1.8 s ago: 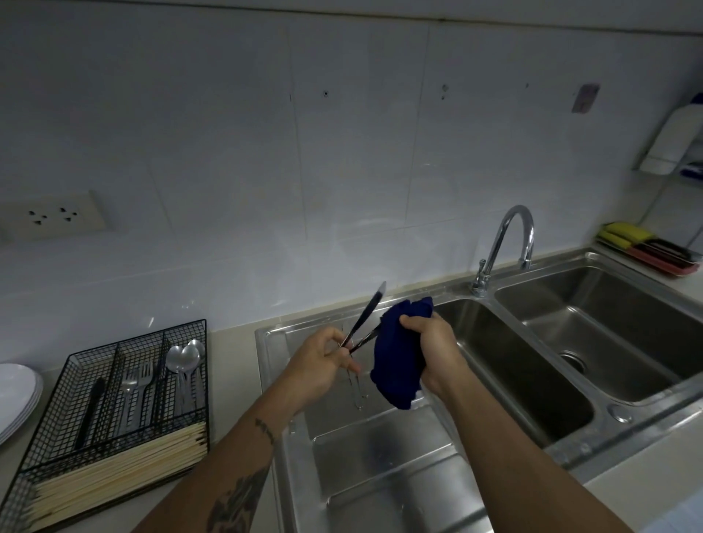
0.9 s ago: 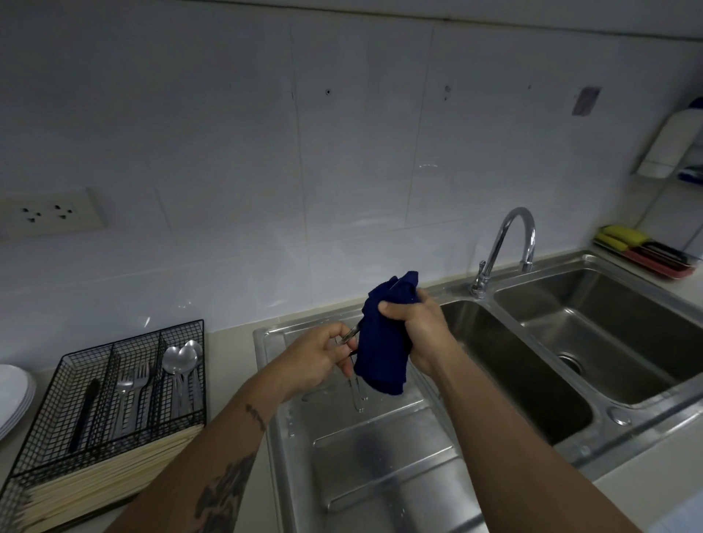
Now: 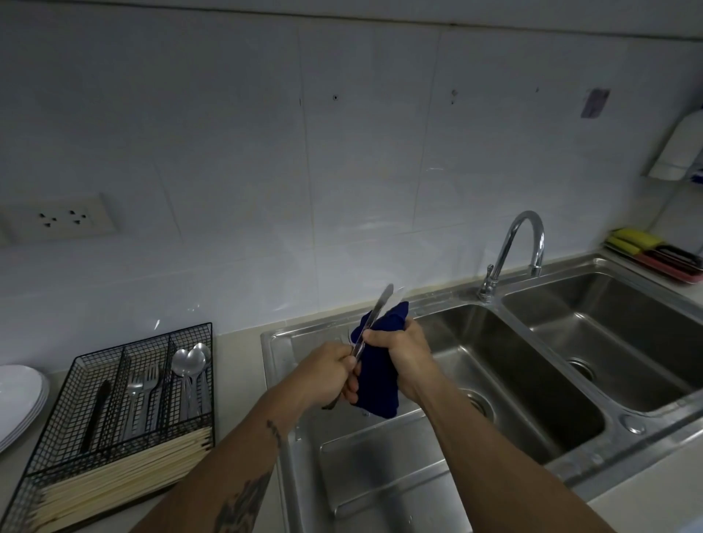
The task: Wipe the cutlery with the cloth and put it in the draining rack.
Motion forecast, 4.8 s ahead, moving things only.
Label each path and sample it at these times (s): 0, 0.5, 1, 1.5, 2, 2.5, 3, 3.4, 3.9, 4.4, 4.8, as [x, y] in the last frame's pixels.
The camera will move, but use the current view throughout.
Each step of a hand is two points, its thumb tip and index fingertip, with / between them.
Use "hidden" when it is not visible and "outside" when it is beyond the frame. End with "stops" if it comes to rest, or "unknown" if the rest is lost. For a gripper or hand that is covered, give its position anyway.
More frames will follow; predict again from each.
dark blue cloth: [379, 366] [386, 362] [388, 373] [368, 376] [371, 385] [356, 400] [311, 411] [269, 383] [219, 405] [231, 395] [269, 388]
pair of steel table knives: [362, 339] [365, 351] [360, 342] [335, 311] [332, 325] [319, 336] [256, 344] [151, 340] [52, 384] [91, 408] [91, 411]
left hand: [349, 356]/[358, 375] [357, 297]/[366, 291] [350, 287]/[346, 304] [322, 287]/[318, 302] [305, 290]/[315, 295] [288, 299]/[296, 306] [215, 309]/[224, 314] [107, 300]/[112, 299] [44, 311]/[56, 325] [103, 352]/[97, 382] [120, 357]/[132, 356]
right hand: [363, 342]/[373, 323] [361, 340]/[373, 317] [367, 334]/[368, 334] [351, 357]/[347, 338] [351, 363]/[352, 357] [349, 385]/[346, 363] [297, 395]/[292, 374] [260, 371]/[252, 358] [206, 395]/[197, 375] [217, 385]/[213, 365] [256, 378]/[252, 358]

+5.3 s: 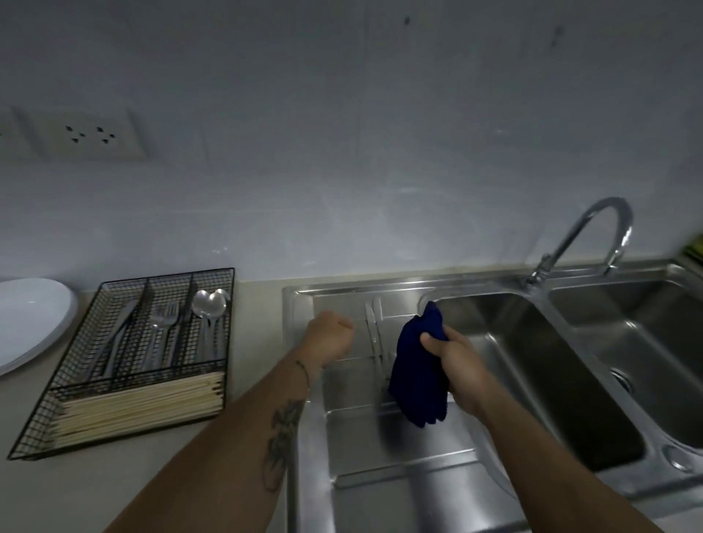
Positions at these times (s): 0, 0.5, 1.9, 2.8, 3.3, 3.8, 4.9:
dark blue cloth: [418, 370] [461, 375] [417, 319] [395, 319] [368, 337] [365, 343] [431, 394]
pair of steel table knives: [378, 343] [379, 326] [380, 312] [362, 308] [358, 271] [342, 256] [333, 280]
left hand: [342, 339]/[356, 344] [389, 357]/[373, 344] [369, 334]/[373, 330] [354, 328]/[356, 323] [356, 275]/[358, 284] [330, 275]/[333, 284] [320, 273]/[330, 284]
right hand: [421, 339]/[413, 328] [453, 344]/[455, 339] [421, 299]/[438, 299] [393, 296]/[418, 285] [351, 318]/[363, 285] [362, 325]/[361, 317] [406, 362]/[399, 360]

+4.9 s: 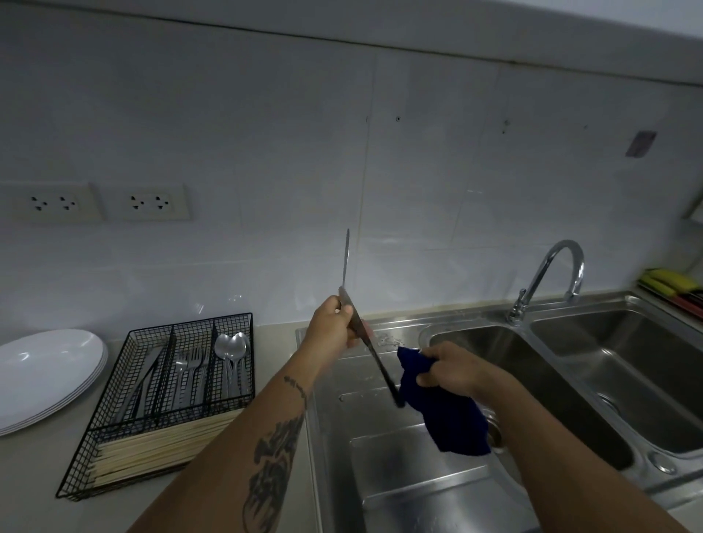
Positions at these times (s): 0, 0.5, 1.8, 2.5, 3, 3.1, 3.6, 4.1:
dark blue cloth: [445, 404] [405, 352] [422, 351] [414, 356] [413, 383] [409, 381] [403, 398] [357, 440]
pair of steel table knives: [354, 313] [366, 361] [365, 292] [381, 295] [368, 312] [369, 308] [354, 321] [285, 347]
left hand: [344, 307]/[353, 316] [375, 362]/[378, 367] [380, 296]/[394, 299] [382, 315]/[390, 318] [375, 296]/[376, 303] [376, 298]/[376, 302] [350, 304]/[352, 306] [269, 318]/[274, 320]
right hand: [420, 379]/[414, 378] [404, 324]/[400, 314] [406, 324]/[409, 309] [400, 329]/[399, 318] [399, 358]/[395, 353] [396, 354]/[393, 351] [388, 372]/[384, 367] [341, 416]/[334, 414]

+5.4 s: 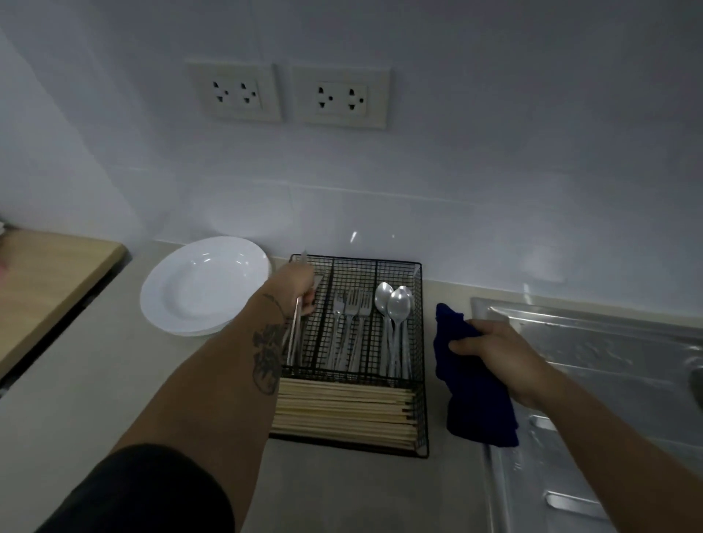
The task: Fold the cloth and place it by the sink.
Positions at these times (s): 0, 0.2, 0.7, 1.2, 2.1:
dark blue cloth: [472, 382] [470, 380] [501, 438] outside outside
left hand: [310, 274]/[317, 285] [317, 285]/[313, 290] [437, 371]/[441, 350] [526, 510]/[527, 487] outside
right hand: [451, 351]/[445, 344] [450, 351]/[446, 342] [493, 421]/[483, 382] outside/[572, 506] outside

